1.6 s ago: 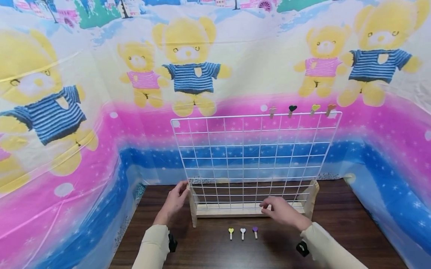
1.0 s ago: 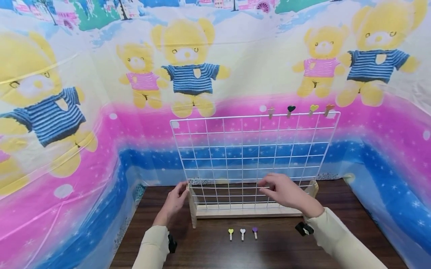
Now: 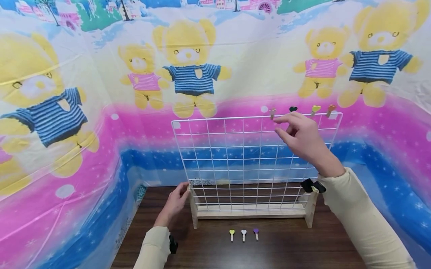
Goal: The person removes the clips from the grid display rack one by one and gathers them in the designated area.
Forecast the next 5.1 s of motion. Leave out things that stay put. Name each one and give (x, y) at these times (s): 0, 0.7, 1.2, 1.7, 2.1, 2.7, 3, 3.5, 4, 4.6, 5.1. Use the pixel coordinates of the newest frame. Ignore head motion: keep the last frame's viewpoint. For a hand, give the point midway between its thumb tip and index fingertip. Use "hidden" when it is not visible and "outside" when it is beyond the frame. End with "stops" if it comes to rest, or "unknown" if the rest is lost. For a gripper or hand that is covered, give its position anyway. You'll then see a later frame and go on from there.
pink heart clip: (273, 113) (273, 113) (272, 114) (272, 114) (271, 116) (274, 137) (274, 153) (274, 177) (271, 201) (269, 220) (269, 231)
right hand: (267, 127) (262, 112) (262, 112) (264, 113) (263, 115) (266, 136) (266, 152) (265, 175) (262, 196) (261, 217) (261, 226)

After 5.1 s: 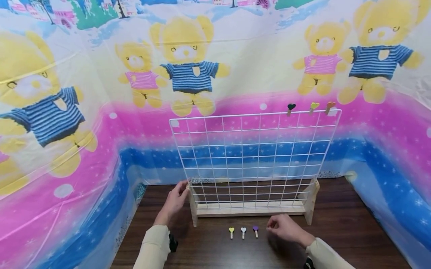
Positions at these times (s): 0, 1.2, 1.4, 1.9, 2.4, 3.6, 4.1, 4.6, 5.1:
right hand: (260, 224) (260, 227) (260, 227) (259, 227) (261, 226) (268, 199) (272, 180) (275, 161) (278, 142)

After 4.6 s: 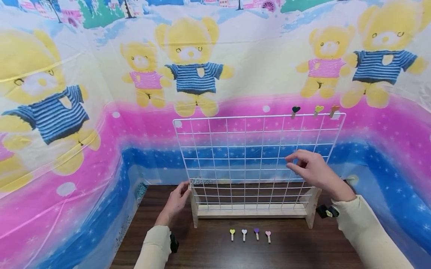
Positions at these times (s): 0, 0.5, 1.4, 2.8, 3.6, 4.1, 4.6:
dark green heart clip: (295, 112) (295, 112) (295, 112) (294, 111) (294, 111) (296, 123) (296, 140)
right hand: (278, 163) (281, 144) (287, 110) (284, 111) (285, 109) (286, 121) (286, 138)

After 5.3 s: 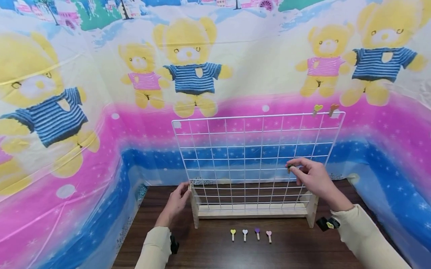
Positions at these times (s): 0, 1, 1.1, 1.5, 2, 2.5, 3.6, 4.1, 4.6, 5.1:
dark green heart clip: (290, 168) (284, 201) (284, 203) (283, 213) (282, 222) (281, 232) stops
right hand: (280, 164) (275, 196) (276, 198) (275, 208) (275, 217) (273, 226) stops

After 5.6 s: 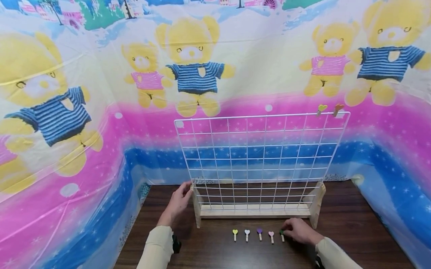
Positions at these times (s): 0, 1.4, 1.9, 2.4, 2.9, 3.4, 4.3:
right hand: (276, 227) (287, 173) (296, 150) (308, 125) (311, 110) (310, 108) (308, 107)

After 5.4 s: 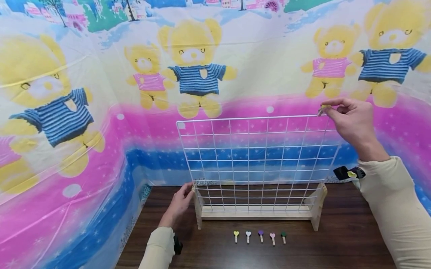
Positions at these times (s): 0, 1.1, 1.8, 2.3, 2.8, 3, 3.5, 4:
yellow heart clip: (323, 110) (319, 154) (308, 187) (303, 210) (305, 226) (305, 230) (305, 237) (303, 240)
right hand: (313, 107) (308, 152) (298, 183) (294, 203) (295, 220) (295, 224) (295, 230) (295, 233)

